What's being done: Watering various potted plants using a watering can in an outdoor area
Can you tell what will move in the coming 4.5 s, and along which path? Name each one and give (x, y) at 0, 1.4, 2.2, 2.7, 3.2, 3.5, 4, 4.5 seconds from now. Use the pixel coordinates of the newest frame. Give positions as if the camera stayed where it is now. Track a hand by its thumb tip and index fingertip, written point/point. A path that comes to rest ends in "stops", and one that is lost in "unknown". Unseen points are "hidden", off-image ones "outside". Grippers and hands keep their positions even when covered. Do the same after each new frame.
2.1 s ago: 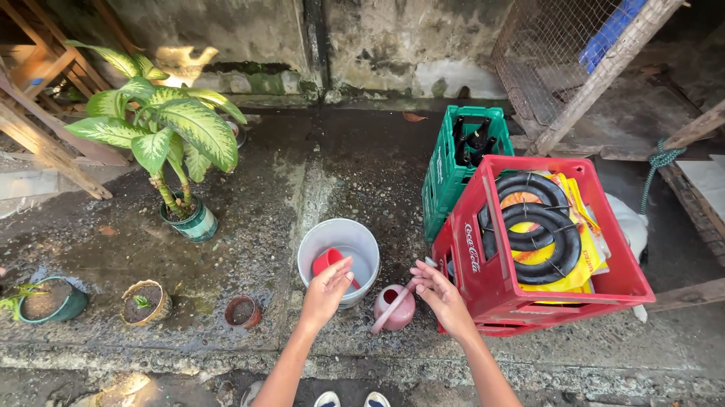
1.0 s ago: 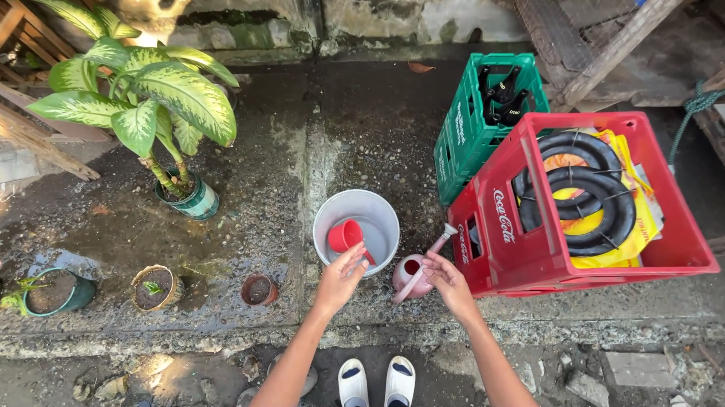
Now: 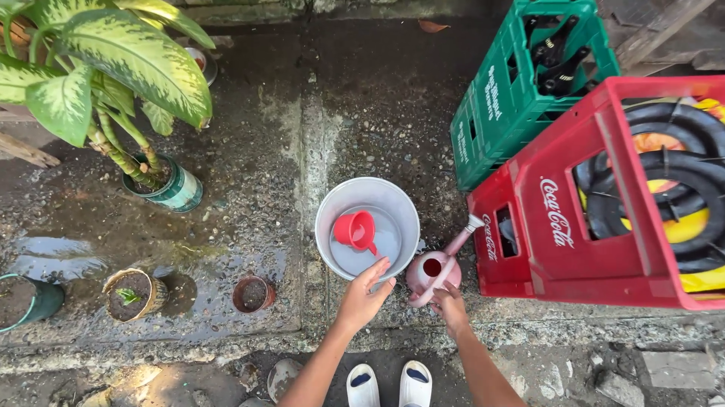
pink plastic watering can: (434, 276) (434, 275) (461, 302) (483, 347) outside outside outside outside
left hand: (396, 282)/(388, 259) (384, 278)/(376, 255) (396, 303)/(388, 280) (393, 329)/(384, 299) (347, 347)/(343, 312) (326, 373)/(322, 332) (313, 399)/(303, 360) outside
right hand: (435, 294)/(444, 283) (433, 277)/(434, 276) (468, 302)/(467, 311) (493, 339)/(487, 343) outside outside outside outside

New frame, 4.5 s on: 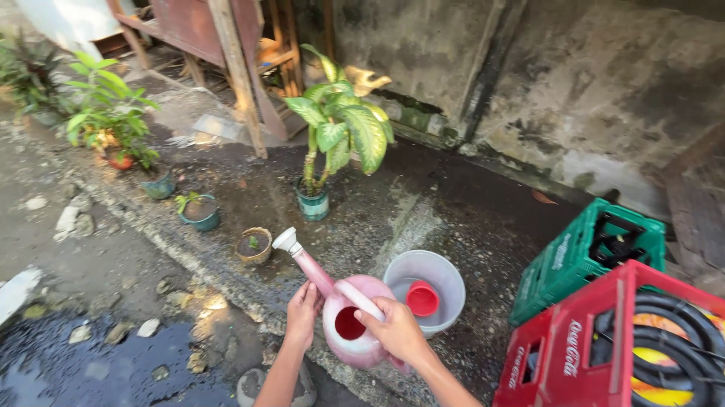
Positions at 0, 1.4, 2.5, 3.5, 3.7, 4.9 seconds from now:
pink plastic watering can: (359, 321) (194, 331) (170, 318) (178, 278) (171, 263) (44, 187)
left hand: (314, 282)/(316, 275) (136, 328)/(135, 323) (98, 344)/(93, 344) (110, 291)/(105, 296) (103, 271)/(98, 274) outside
right hand: (357, 311)/(370, 322) (169, 322)/(177, 330) (148, 307)/(160, 307) (161, 263)/(167, 267) (153, 245)/(161, 249) (27, 160)/(34, 169)

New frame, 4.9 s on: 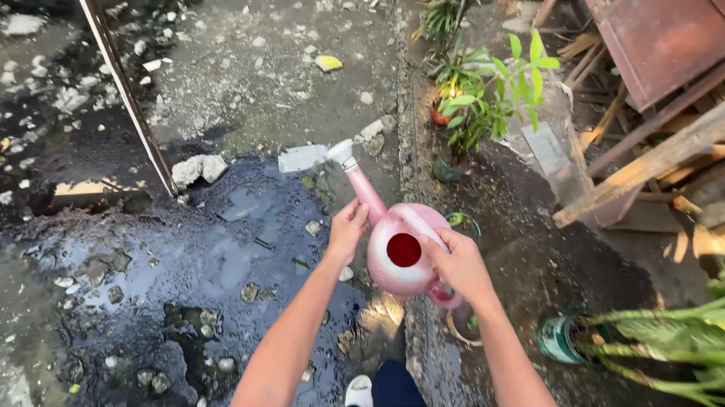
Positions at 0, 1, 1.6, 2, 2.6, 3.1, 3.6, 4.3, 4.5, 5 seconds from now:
pink plastic watering can: (408, 250) (383, 124) (358, 59) (364, 35) outside outside outside outside outside outside
left hand: (367, 205)/(361, 198) (355, 98)/(351, 99) (332, 38)/(329, 40) (341, 16)/(337, 19) outside outside outside outside outside outside
right hand: (426, 241)/(421, 245) (393, 106)/(389, 115) (363, 37)/(361, 45) (369, 13)/(366, 22) outside outside outside outside outside outside

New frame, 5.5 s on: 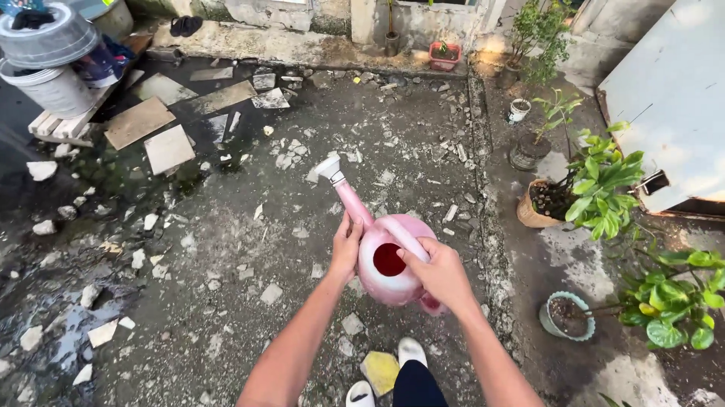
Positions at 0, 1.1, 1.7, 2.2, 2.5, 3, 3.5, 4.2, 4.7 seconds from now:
pink plastic watering can: (395, 260) (413, 107) (385, 58) (378, 36) (387, 9) outside outside outside outside
left hand: (364, 214)/(350, 204) (384, 77)/(372, 80) (367, 37)/(358, 39) (361, 23)/(359, 27) (367, 0)/(368, 1) outside outside outside outside
right hand: (401, 255)/(403, 254) (419, 92)/(420, 98) (388, 40)/(387, 43) (382, 14)/(381, 19) outside outside outside outside outside

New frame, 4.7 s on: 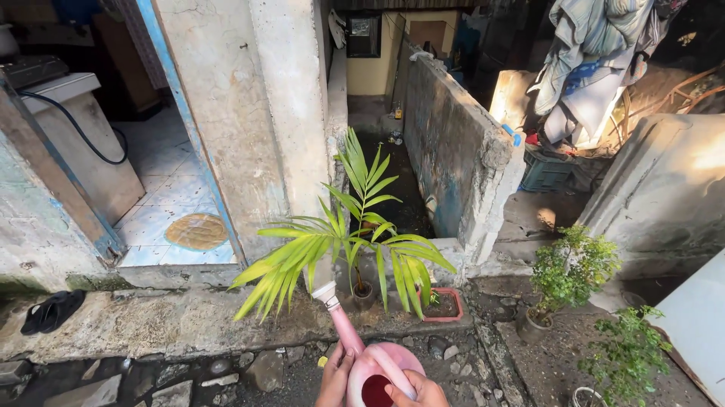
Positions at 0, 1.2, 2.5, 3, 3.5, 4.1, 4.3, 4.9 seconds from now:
pink plastic watering can: (384, 381) (399, 282) (386, 225) (390, 217) (397, 217) (402, 218) stops
left hand: (353, 347)/(350, 333) (380, 254)/(383, 248) (362, 215)/(370, 238) (364, 204)/(375, 224) (365, 201)/(376, 215) (363, 205)/(378, 217) stops
right hand: (387, 385)/(390, 381) (399, 262)/(400, 239) (379, 191)/(379, 186) (382, 177)/(378, 175) stops

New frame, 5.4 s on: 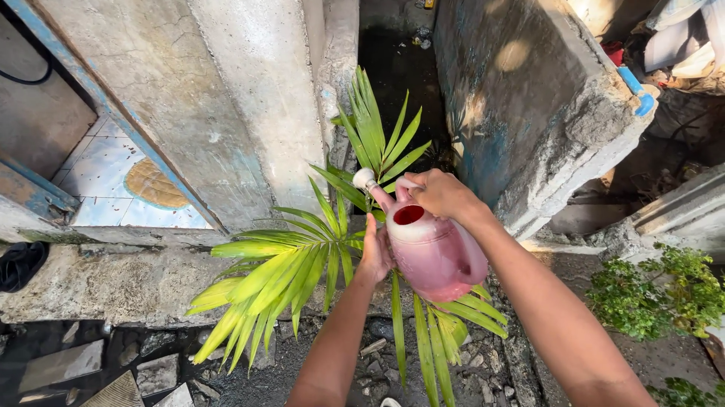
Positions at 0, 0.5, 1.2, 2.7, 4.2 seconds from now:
pink plastic watering can: (431, 249) (409, 249) (475, 348) outside (611, 331)
left hand: (364, 210)/(387, 218) (361, 207)/(372, 202) (443, 270)/(453, 261) (597, 348)/(594, 327) (559, 260)/(554, 253)
right hand: (414, 188)/(407, 176) (418, 231)/(415, 202) (496, 347)/(498, 319) outside (656, 325)/(645, 304)

